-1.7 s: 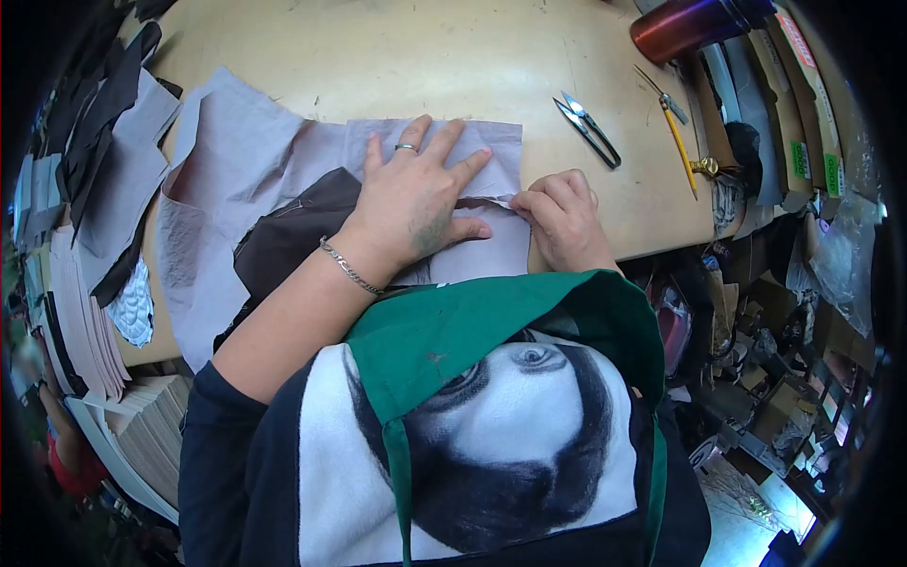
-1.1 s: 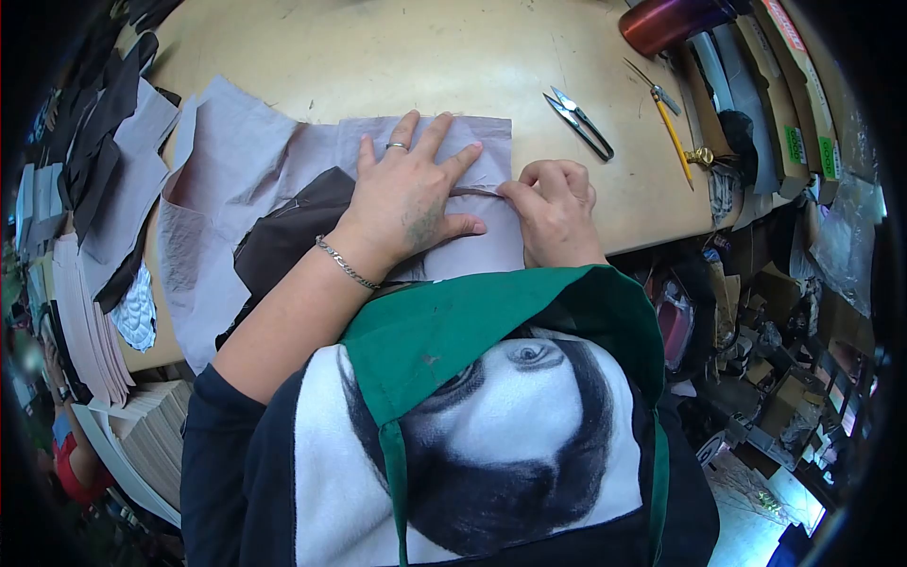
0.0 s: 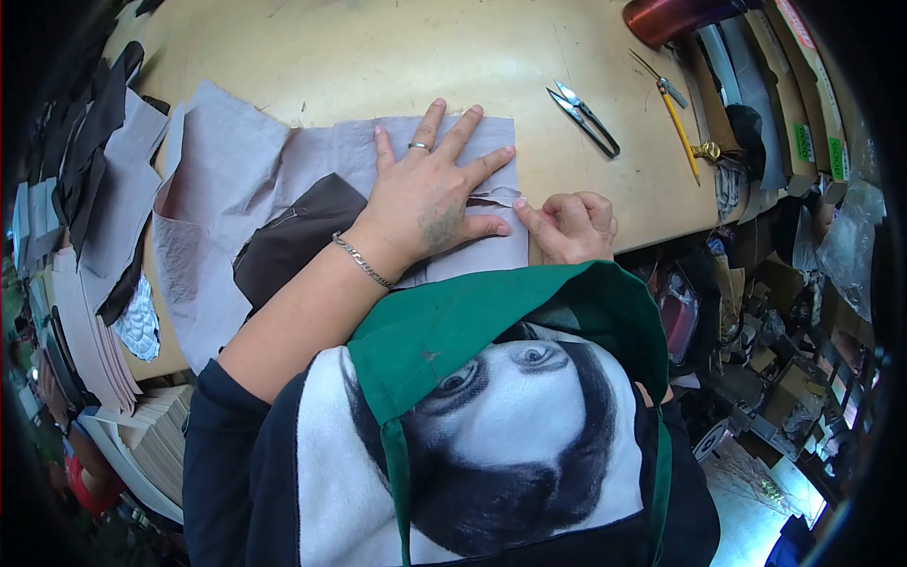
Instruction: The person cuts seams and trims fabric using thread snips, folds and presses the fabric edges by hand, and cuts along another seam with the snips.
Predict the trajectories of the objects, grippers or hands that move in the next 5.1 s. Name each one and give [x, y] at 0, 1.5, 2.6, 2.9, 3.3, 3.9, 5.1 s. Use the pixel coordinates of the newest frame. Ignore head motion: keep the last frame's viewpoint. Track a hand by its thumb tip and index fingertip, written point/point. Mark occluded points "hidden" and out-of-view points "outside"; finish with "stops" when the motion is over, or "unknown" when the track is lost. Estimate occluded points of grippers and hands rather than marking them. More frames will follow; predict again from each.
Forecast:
black-handled thread snips: [585, 120] [541, 177] [501, 182] [518, 170] [475, 187] [428, 182] [485, 97]
lilac fabric piece with dark brown lining: [329, 193] [333, 205] [335, 207] [334, 206] [333, 210] [331, 209] [303, 216]
left hand: [497, 231]/[505, 150] [506, 274]/[535, 243] [502, 281]/[536, 252] [503, 281]/[535, 250] [514, 281]/[534, 253] [511, 282]/[532, 254] [272, 230]/[261, 234]
right hand: [534, 237]/[517, 209] [561, 193]/[546, 160] [540, 191]/[506, 170] [553, 185]/[522, 157] [511, 204]/[479, 174] [469, 188]/[432, 169] [500, 113]/[497, 91]

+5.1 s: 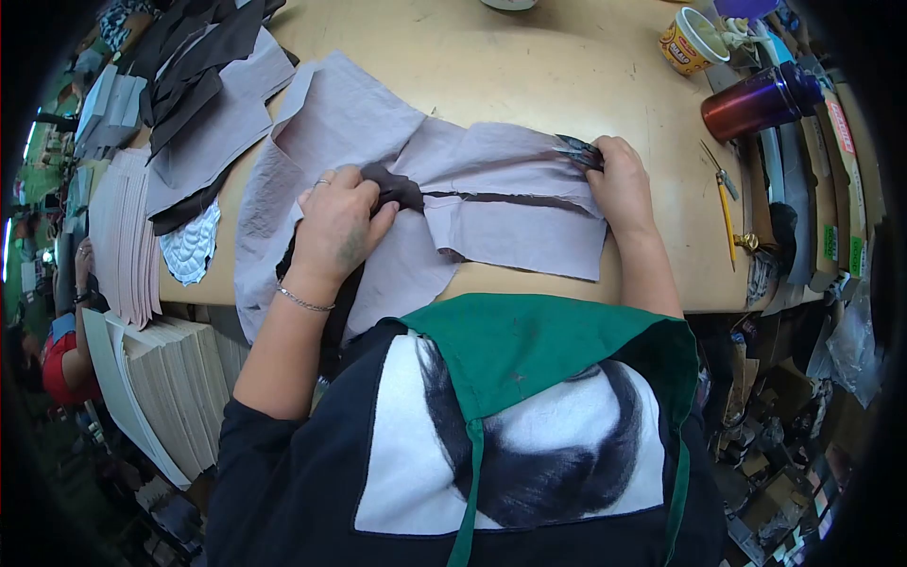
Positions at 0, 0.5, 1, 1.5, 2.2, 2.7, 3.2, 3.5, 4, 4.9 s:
black-handled thread snips: [584, 153] [516, 276] [501, 281] [614, 187] [541, 187] [597, 187] [543, 183] [517, 179] [519, 176] [527, 168]
left hand: [378, 203]/[367, 202] [474, 234]/[469, 160] [470, 234]/[471, 160] [518, 280]/[539, 256] [549, 296]/[576, 269] stops
right hand: [590, 169]/[593, 151] [519, 273]/[508, 247] [507, 279]/[497, 262] [622, 209]/[621, 178] [570, 202]/[549, 176] [622, 200]/[605, 176] [571, 199]/[552, 175] [546, 194]/[526, 169] [541, 189]/[526, 167] [553, 181]/[532, 159]

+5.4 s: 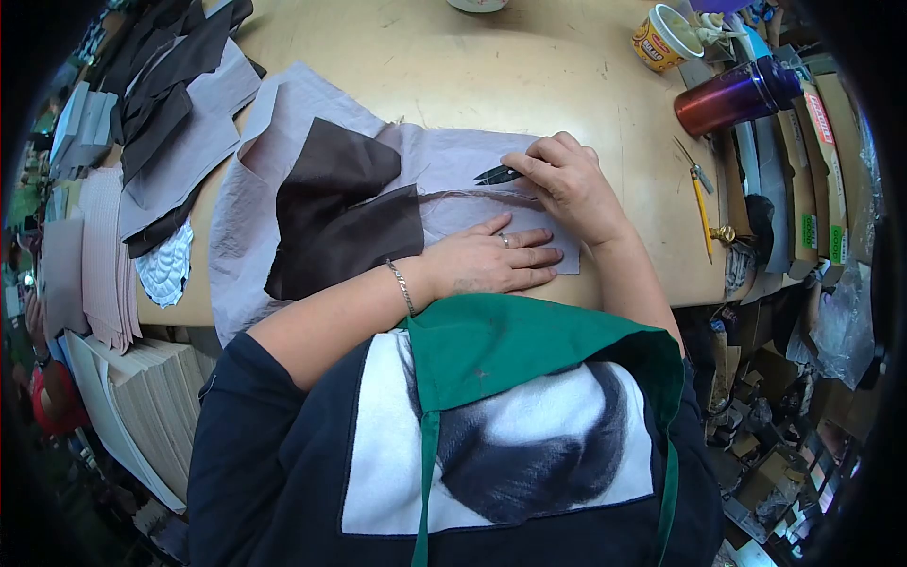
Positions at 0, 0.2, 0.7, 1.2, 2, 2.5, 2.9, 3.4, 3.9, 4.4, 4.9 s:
black-handled thread snips: [502, 174] [502, 173] [515, 161] [567, 196] [507, 163] [567, 196] [495, 189] [451, 181] [450, 178] [468, 152] [493, 245]
right hand: [527, 187]/[508, 165] [529, 185]/[506, 161] [539, 174]/[522, 150] [594, 208]/[576, 185] [528, 175]/[516, 156] [590, 208]/[577, 188] [521, 204]/[505, 179] [474, 192]/[458, 175] [470, 189]/[454, 171] [481, 165]/[476, 141] [502, 250]/[487, 228]

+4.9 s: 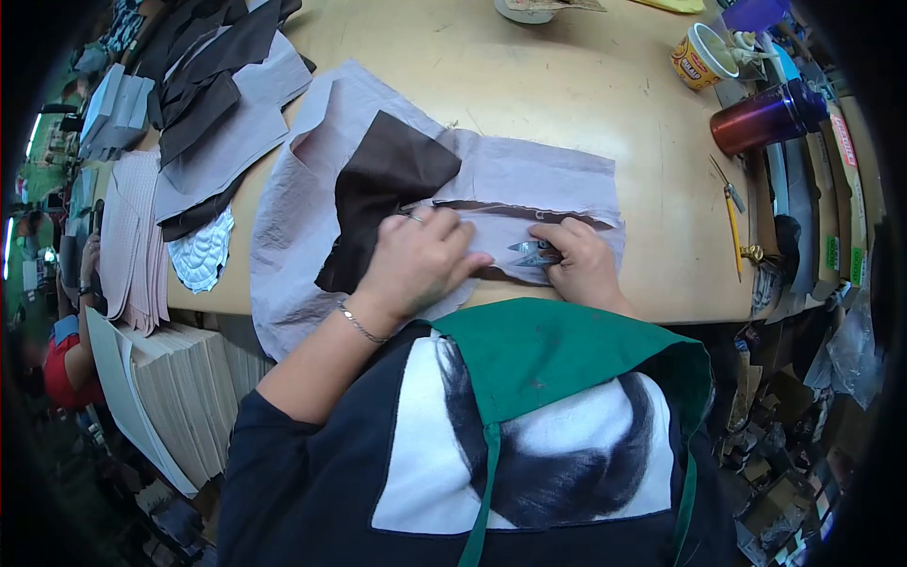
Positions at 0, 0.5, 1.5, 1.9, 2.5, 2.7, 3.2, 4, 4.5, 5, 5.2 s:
black-handled thread snips: [540, 252] [548, 249] [514, 193] [500, 198] [519, 167] [477, 169] [528, 167] [506, 233] [498, 260] [493, 263] [492, 265]
lilac fabric piece with dark brown lining: [418, 198] [421, 203] [413, 205] [412, 204] [411, 204] [410, 203] [405, 206] [416, 210] [417, 212] [425, 214] [427, 215]
left hand: [473, 260]/[466, 235] [474, 238]/[446, 183] [478, 243]/[441, 165] unknown
right hand: [548, 257]/[535, 235] [544, 265]/[540, 226] [515, 207]/[514, 185] [501, 213]/[502, 191] [501, 188]/[523, 171] [471, 196]/[485, 175] [506, 181]/[517, 172] [513, 235]/[509, 222] [515, 246]/[506, 235] [509, 247]/[504, 237] [506, 253]/[501, 239]

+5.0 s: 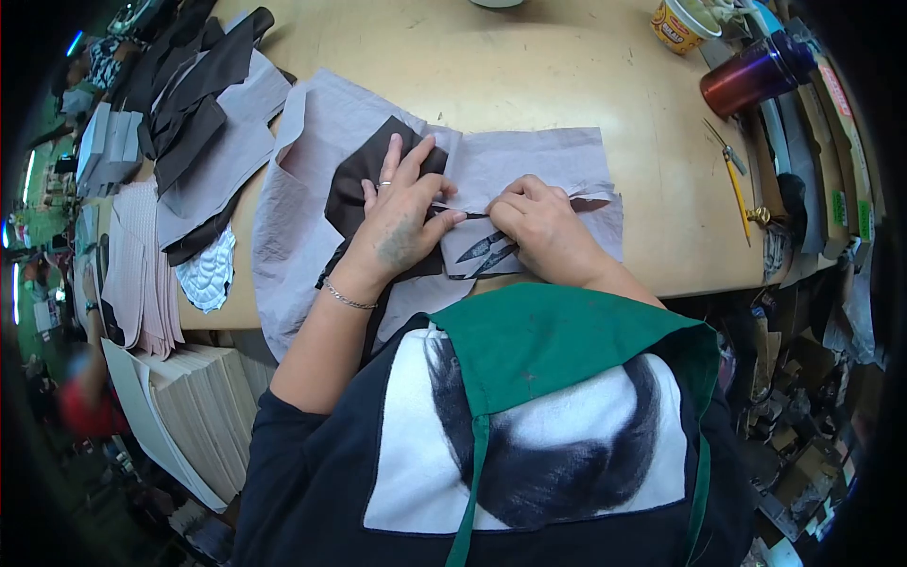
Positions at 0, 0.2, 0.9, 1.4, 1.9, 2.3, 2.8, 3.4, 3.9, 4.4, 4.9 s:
black-handled thread snips: [492, 251] [493, 252] [504, 216] [593, 179] [566, 185] [571, 189] [593, 184] [579, 181] [576, 183] [558, 180] [559, 184]
lilac fabric piece with dark brown lining: [418, 210] [416, 211] [411, 209] [409, 203] [409, 201] [405, 195] [407, 189] stops
left hand: [457, 213]/[446, 199] [460, 217]/[450, 210] [415, 183]/[408, 189] [521, 234]/[510, 173] [512, 208]/[507, 193] [511, 174]/[509, 172] [534, 188]/[526, 178] [534, 176]/[521, 171] [532, 175]/[521, 173] [527, 174]/[517, 171] [526, 174]/[515, 175]
right hand: [506, 233]/[499, 223] [504, 239]/[497, 226] [511, 210]/[513, 198] [594, 200]/[593, 167] [577, 201]/[571, 175] [580, 203]/[575, 177] [598, 199]/[595, 173] [577, 193]/[576, 171] [577, 194]/[573, 176] [559, 191]/[554, 170] [560, 193]/[554, 173]

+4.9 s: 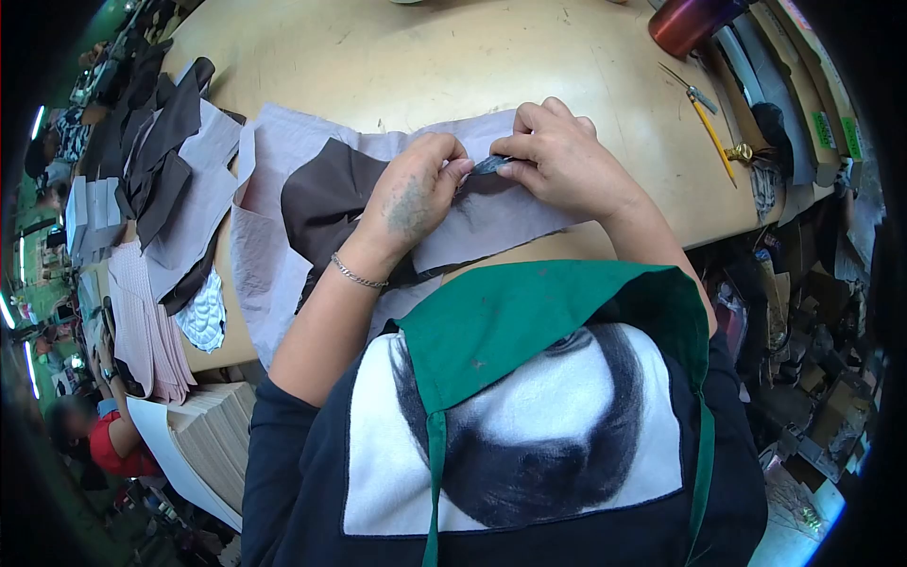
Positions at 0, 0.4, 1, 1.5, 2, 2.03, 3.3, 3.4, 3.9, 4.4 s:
black-handled thread snips: [495, 164] [502, 162] [506, 168] [506, 171] [484, 163] [482, 163] [630, 123] [628, 122] [629, 129] [629, 129]
lilac fabric piece with dark brown lining: [363, 198] [360, 198] [359, 199] [360, 199] [357, 199] [356, 199] [392, 213] [392, 213] [380, 213] [384, 215]
left hand: [467, 161]/[457, 165] [450, 152]/[438, 155] [453, 174]/[446, 167] [474, 187]/[454, 175] [454, 163]/[445, 159] [454, 162]/[445, 159] [350, 426]/[336, 436] [316, 422]/[299, 437] [409, 241]/[389, 239] [399, 237]/[371, 219]
right hand: [508, 172]/[498, 153] [516, 172]/[507, 152] [520, 180]/[510, 158] [522, 182]/[511, 157] [500, 173]/[487, 148] [498, 173]/[486, 149] [627, 131]/[636, 109] [627, 129]/[633, 107] [475, 238]/[468, 226] [460, 271]/[443, 240]

